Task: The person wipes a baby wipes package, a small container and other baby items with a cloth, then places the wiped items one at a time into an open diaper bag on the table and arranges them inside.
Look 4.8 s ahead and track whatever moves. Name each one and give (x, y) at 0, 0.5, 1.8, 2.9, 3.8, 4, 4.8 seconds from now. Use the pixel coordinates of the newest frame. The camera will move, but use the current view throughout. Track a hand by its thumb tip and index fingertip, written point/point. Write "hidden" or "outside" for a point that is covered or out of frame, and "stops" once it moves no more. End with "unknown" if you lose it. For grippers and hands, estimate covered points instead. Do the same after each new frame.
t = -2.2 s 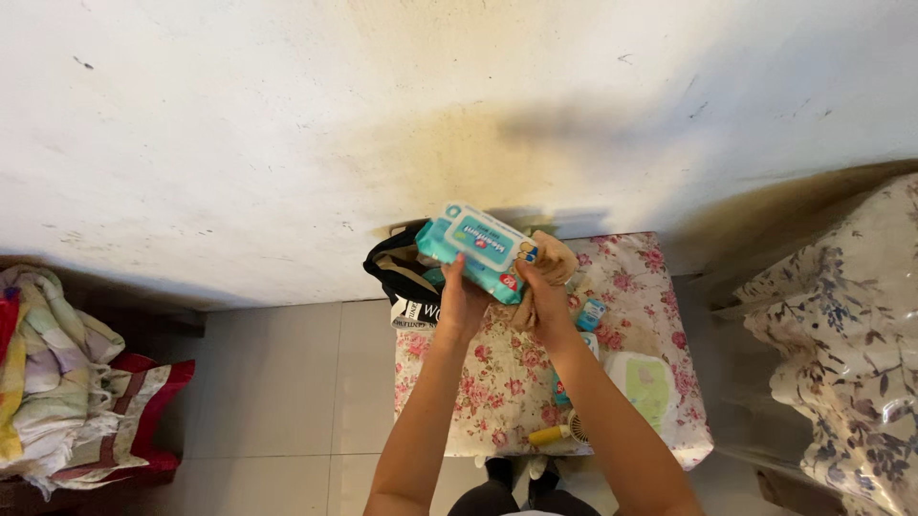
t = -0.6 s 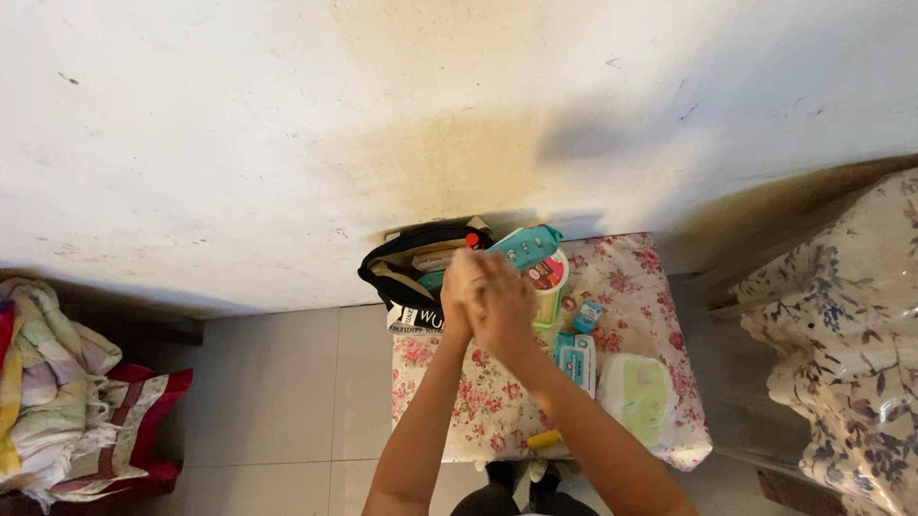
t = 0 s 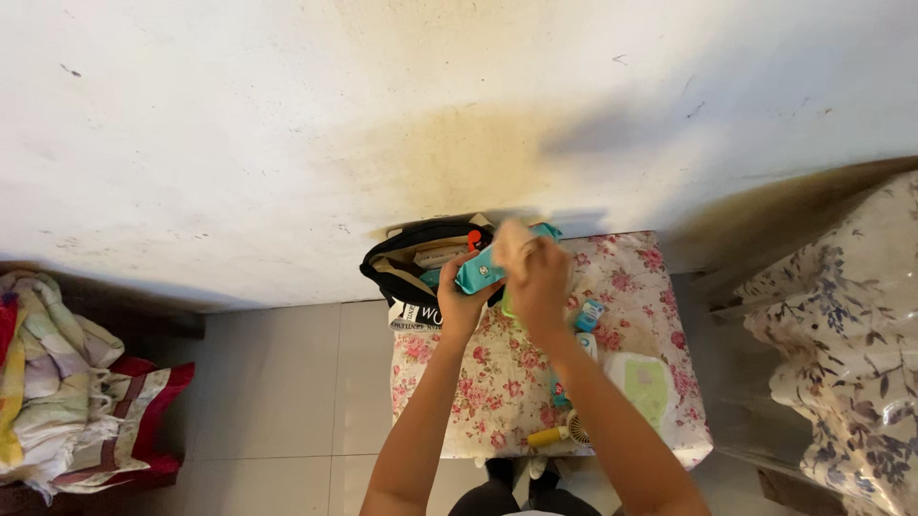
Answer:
teal baby wipes pack: (496, 264) (499, 261) (507, 273) (504, 259) (495, 265) (491, 268) (477, 267)
beige cloth: (514, 247) (538, 243) (535, 251) (468, 299) (561, 263) (560, 271) (556, 268)
left hand: (496, 285)/(473, 260) (496, 287)/(473, 262) (470, 272)/(475, 262) (457, 271)/(485, 265) (446, 281)/(467, 274) (438, 276)/(452, 270) (419, 286)/(456, 262)
right hand: (514, 267)/(528, 240) (539, 261)/(562, 234) (535, 272)/(553, 242) (473, 319)/(484, 283) (549, 261)/(546, 259) (571, 246)/(550, 254) (539, 267)/(538, 261)

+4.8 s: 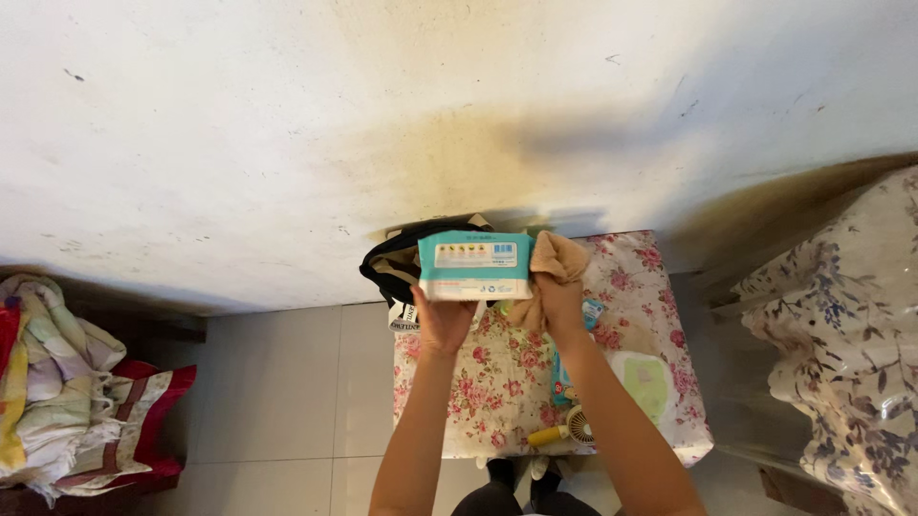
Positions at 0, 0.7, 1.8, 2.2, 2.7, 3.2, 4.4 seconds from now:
teal baby wipes pack: (475, 265) (461, 270) (475, 266) (496, 290) (506, 282) (490, 282) (484, 296)
beige cloth: (554, 265) (507, 274) (491, 299) (508, 260) (550, 254) (538, 293) (516, 270)
left hand: (417, 284)/(454, 260) (453, 274)/(465, 264) (466, 267)/(451, 250) (509, 299)/(490, 262) (512, 298)/(491, 264) (483, 274)/(461, 251) (473, 274)/(500, 278)
right hand: (537, 264)/(536, 258) (501, 284)/(522, 261) (491, 321)/(508, 294) (510, 282)/(517, 254) (544, 261)/(552, 242) (516, 300)/(522, 277) (505, 282)/(528, 259)

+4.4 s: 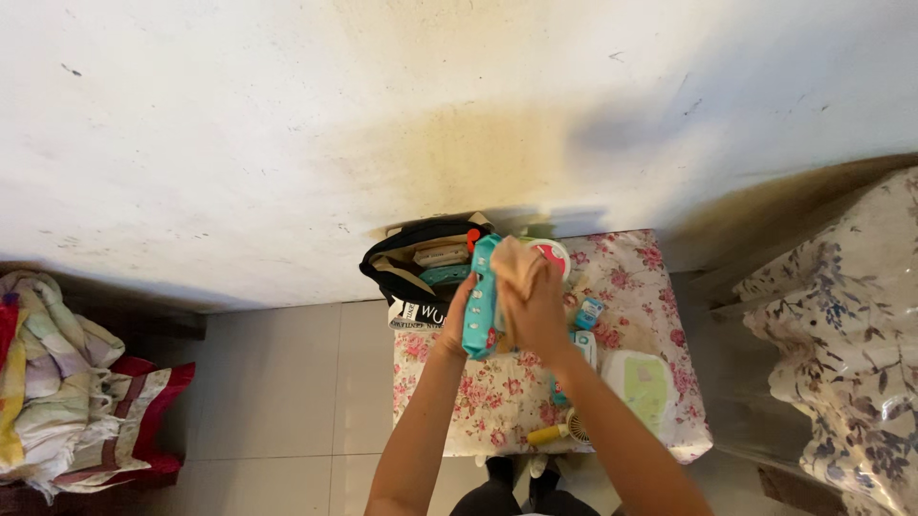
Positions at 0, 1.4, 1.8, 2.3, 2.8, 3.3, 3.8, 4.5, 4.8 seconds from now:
teal baby wipes pack: (485, 295) (492, 293) (499, 310) (494, 264) (438, 259) (449, 291) (448, 293) (447, 284) (447, 284)
beige cloth: (516, 269) (532, 286) (540, 315) (529, 275) (469, 255) (446, 289) (448, 286) (493, 244) (563, 257)
black diaper bag: (426, 265) (426, 265) (426, 265) (424, 256) (436, 246) (434, 244) (440, 254) (439, 256) (434, 261)
left hand: (473, 273)/(501, 278) (459, 281)/(489, 275) (468, 294)/(484, 296) (427, 301)/(419, 296) (421, 297)/(414, 281) (421, 298)/(407, 277) (421, 298)/(408, 279) (443, 284)/(410, 262) (497, 287)/(479, 258)
right hand: (506, 281)/(529, 259) (515, 275)/(514, 271) (517, 306)/(510, 311) (507, 273)/(510, 263) (453, 273)/(462, 271) (463, 294)/(452, 278) (464, 290)/(453, 272) (485, 242)/(494, 229) (560, 258)/(566, 248)

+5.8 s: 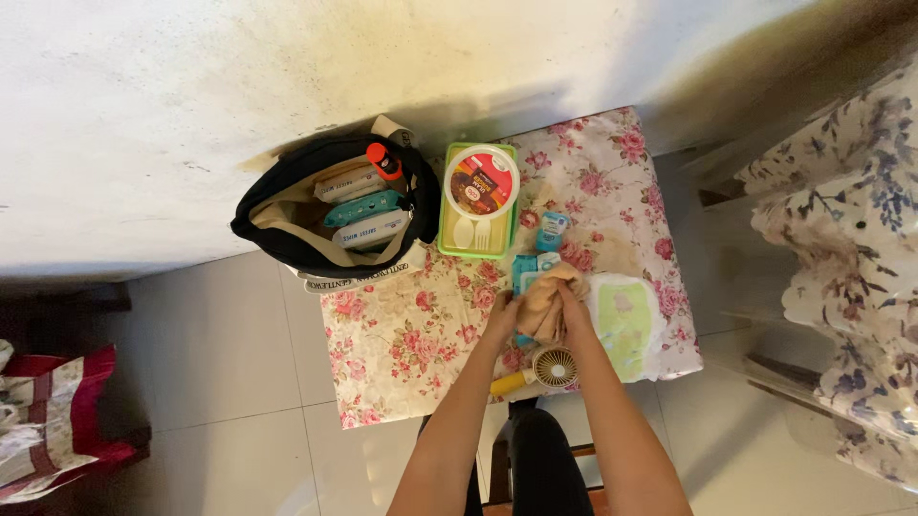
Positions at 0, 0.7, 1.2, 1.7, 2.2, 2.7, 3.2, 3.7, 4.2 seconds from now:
beige cloth: (545, 301) (537, 267) (377, 300) (365, 252) (432, 205) (339, 268) (335, 281) (338, 269) (400, 216)
teal baby wipes pack: (534, 287) (482, 249) (418, 245) (393, 235) (407, 276) (396, 270) (397, 270) (399, 274) (384, 287)
left hand: (521, 293)/(514, 285) (460, 245)/(460, 228) (389, 254)/(390, 238) (365, 252)/(367, 237) (382, 269)/(381, 244) (402, 270)/(371, 235) (402, 267)/(397, 251) (412, 279)/(402, 254) (397, 289)/(373, 251)
right hand: (560, 280)/(554, 291) (562, 233)/(543, 227) (380, 324)/(387, 268) (370, 284)/(383, 236) (420, 197)/(441, 170) (366, 284)/(353, 244) (363, 295)/(345, 256) (354, 291)/(347, 248) (410, 232)/(409, 184)

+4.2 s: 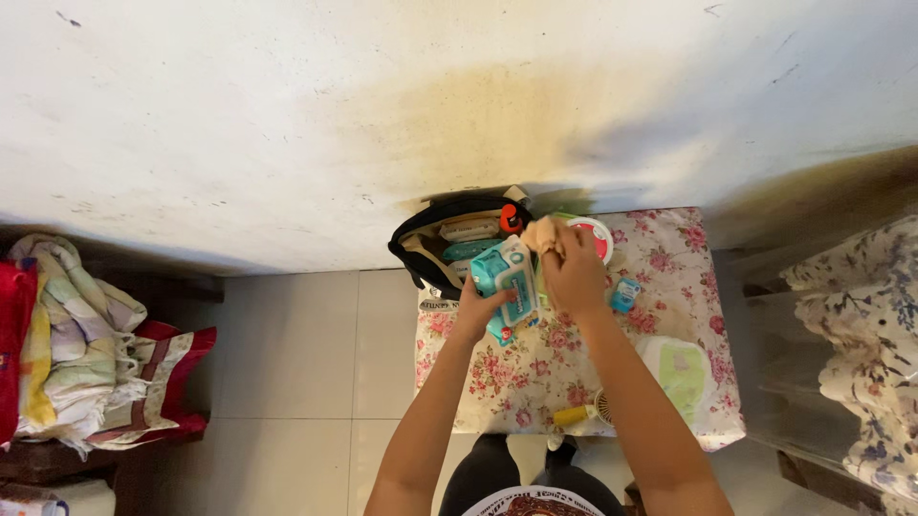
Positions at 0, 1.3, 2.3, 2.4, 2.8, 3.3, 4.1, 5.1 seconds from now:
beige cloth: (542, 238) (538, 243) (537, 247) (540, 246) (517, 277) (542, 262) (536, 258) (486, 266)
teal baby wipes pack: (509, 287) (512, 287) (505, 281) (509, 281) (477, 264) (485, 262) (476, 258) (499, 250)
left hand: (512, 293)/(495, 265) (518, 297)/(500, 263) (490, 259)/(501, 262) (492, 260)/(502, 264) (458, 251)/(471, 248) (478, 257)/(474, 253) (473, 259)/(455, 262) (476, 250)/(490, 248)
right hand: (548, 249)/(553, 219) (545, 256)/(553, 229) (538, 245)/(544, 223) (542, 239)/(545, 220) (519, 286)/(535, 256) (543, 256)/(560, 241) (530, 264)/(555, 245) (489, 292)/(497, 253)

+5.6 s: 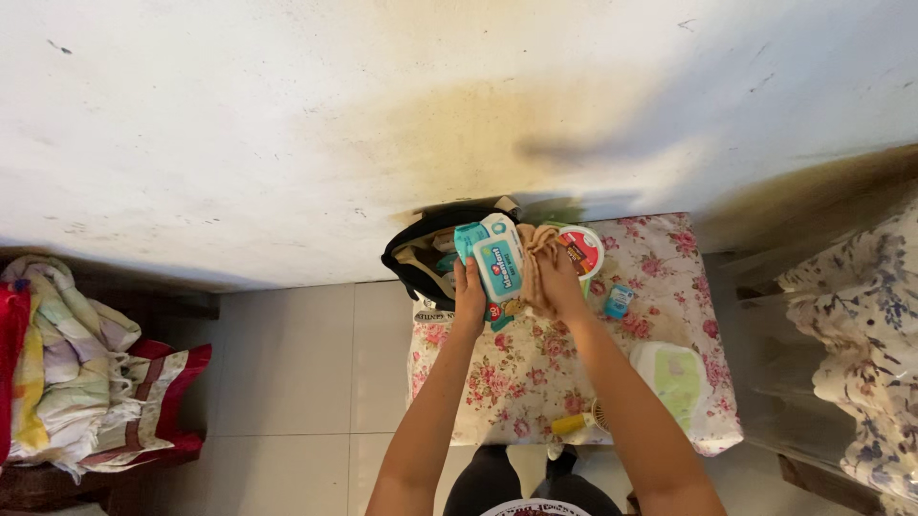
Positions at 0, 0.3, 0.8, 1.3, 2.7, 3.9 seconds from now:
beige cloth: (536, 259) (549, 279) (539, 276) (548, 276) (482, 292) (499, 285)
left hand: (470, 259)/(464, 254) (476, 257)/(477, 251) (519, 273)/(476, 242) (505, 277)/(475, 251) (455, 271)/(478, 272) (460, 266)/(475, 265)
right hand: (537, 251)/(546, 235) (535, 266)/(539, 258) (523, 285)/(540, 256) (525, 287)/(549, 256) (481, 316)/(491, 273) (500, 300)/(514, 273)

